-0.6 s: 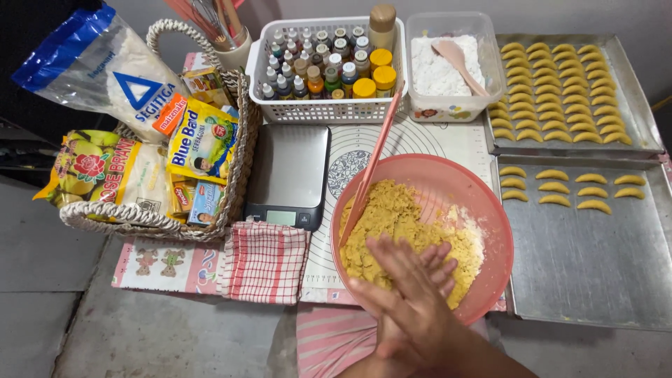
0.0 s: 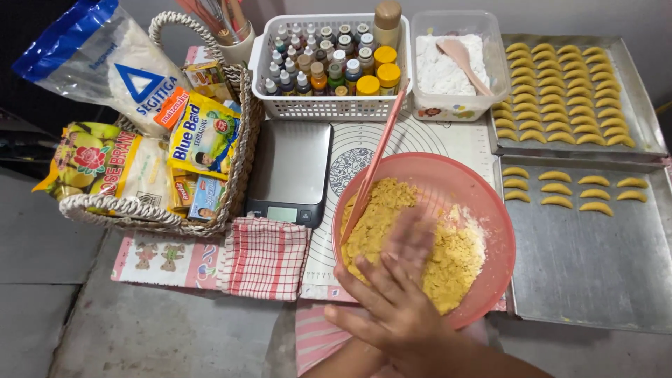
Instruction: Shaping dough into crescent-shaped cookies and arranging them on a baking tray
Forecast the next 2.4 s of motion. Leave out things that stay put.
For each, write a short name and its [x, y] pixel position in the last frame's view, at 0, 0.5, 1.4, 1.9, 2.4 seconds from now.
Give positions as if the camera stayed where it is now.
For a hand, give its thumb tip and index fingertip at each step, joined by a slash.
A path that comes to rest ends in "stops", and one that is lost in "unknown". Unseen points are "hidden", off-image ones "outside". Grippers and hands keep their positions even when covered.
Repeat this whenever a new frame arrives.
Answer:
left hand: [372, 251]/[407, 211] [351, 269]/[393, 225] [386, 261]/[431, 242] [389, 250]/[421, 220] [371, 260]/[390, 223]
right hand: [364, 368]/[333, 299] [379, 352]/[341, 264] [342, 334]/[309, 317] [411, 321]/[372, 221] [410, 265]/[406, 188]

